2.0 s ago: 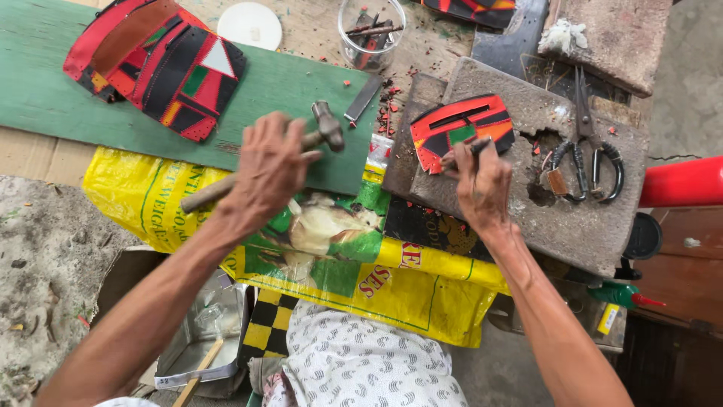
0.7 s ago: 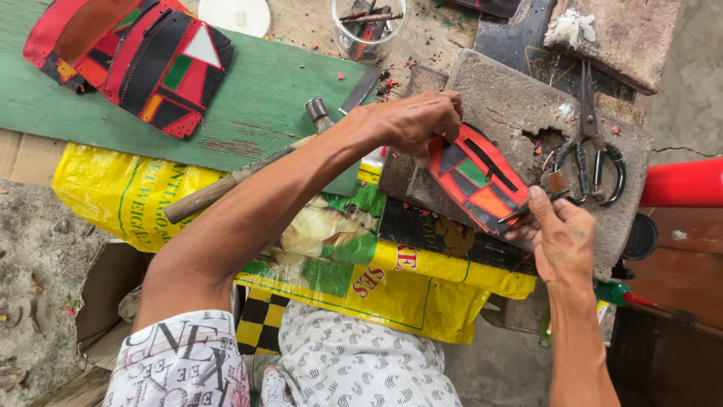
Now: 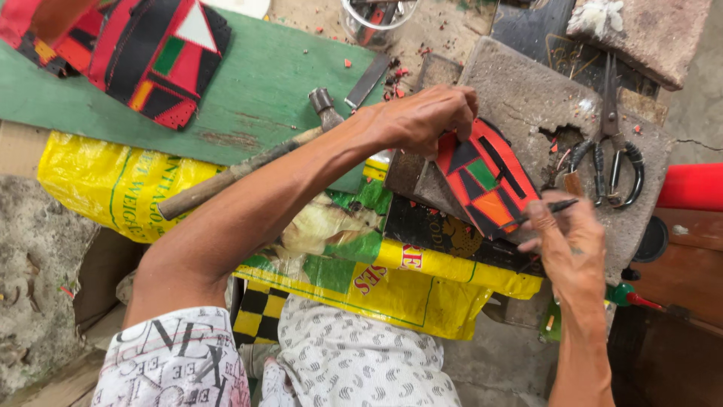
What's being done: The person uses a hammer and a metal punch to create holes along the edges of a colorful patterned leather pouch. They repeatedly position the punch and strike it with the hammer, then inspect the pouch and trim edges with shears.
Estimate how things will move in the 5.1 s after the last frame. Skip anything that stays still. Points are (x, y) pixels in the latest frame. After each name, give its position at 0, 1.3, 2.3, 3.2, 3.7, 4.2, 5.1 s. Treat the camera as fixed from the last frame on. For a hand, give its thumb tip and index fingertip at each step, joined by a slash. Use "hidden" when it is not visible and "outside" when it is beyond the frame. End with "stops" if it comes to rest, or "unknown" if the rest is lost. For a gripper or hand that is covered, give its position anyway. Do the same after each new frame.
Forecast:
ball-peen hammer with wooden handle: (253, 167) (252, 166) (343, 164) (451, 144) (394, 164) (371, 167) (355, 165)
dark metal hole punch: (544, 211) (467, 154) (471, 151) (464, 152) (460, 153) (460, 158) (478, 166)
left hand: (436, 153)/(459, 141) (313, 158)/(291, 134) (399, 164)/(385, 151) (475, 170)/(450, 149) (454, 164)/(419, 150) (427, 166)/(395, 155) (394, 158)/(376, 150)
right hand: (537, 203)/(540, 201) (454, 149)/(457, 152) (452, 149)/(457, 152) (463, 153)/(459, 155) (448, 154)/(454, 144) (445, 159)/(452, 153) (469, 160)/(467, 163)

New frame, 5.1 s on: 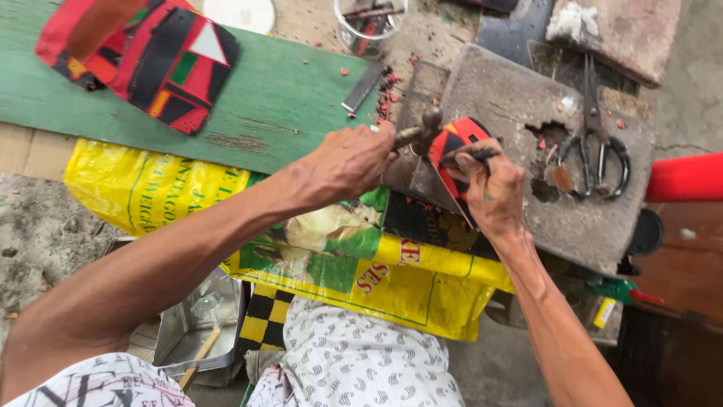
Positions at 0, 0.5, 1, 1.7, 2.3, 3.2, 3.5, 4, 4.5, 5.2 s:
ball-peen hammer with wooden handle: (356, 159) (353, 155) (276, 183) (256, 171) (256, 171) (256, 171) (256, 171) (258, 168) (323, 188) (421, 165)
red and black patchwork leather pouch with slot: (472, 168) (472, 168) (472, 168) (480, 170) (479, 156) stops
dark metal hole punch: (471, 156) (470, 151) (474, 156) (471, 161) (551, 187) (476, 155) (475, 154) (472, 151) (470, 153) hidden
left hand: (392, 150)/(375, 144) (393, 154)/(377, 142) (325, 179)/(321, 159) (441, 152)/(433, 126) (435, 148)/(429, 143) (435, 147)/(425, 149) (404, 135)/(397, 123) (317, 165)/(305, 137) (379, 159)/(365, 158) (483, 159)/(456, 139)
right hand: (462, 150)/(461, 154) (457, 149)/(456, 151) (461, 153)/(463, 158) (458, 156)/(465, 159) (556, 177)/(552, 182) (469, 152)/(466, 157) (466, 151)/(465, 155) (459, 147)/(462, 153) (454, 150)/(459, 154) (460, 156)/(458, 155)

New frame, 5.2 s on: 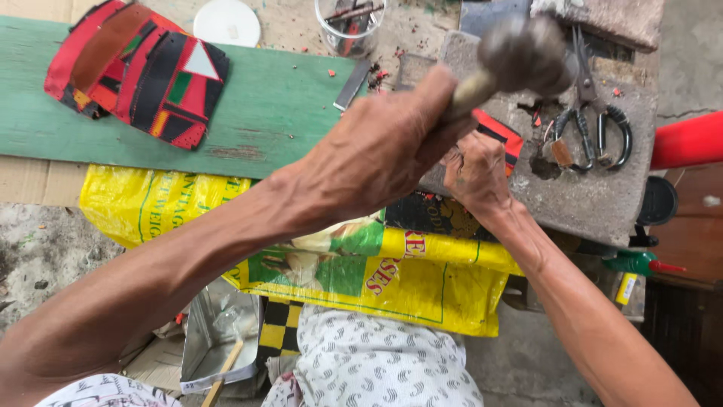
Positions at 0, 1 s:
ball-peen hammer with wooden handle: (390, 147) (406, 95)
left hand: (452, 136)/(425, 120) (459, 98)/(427, 93)

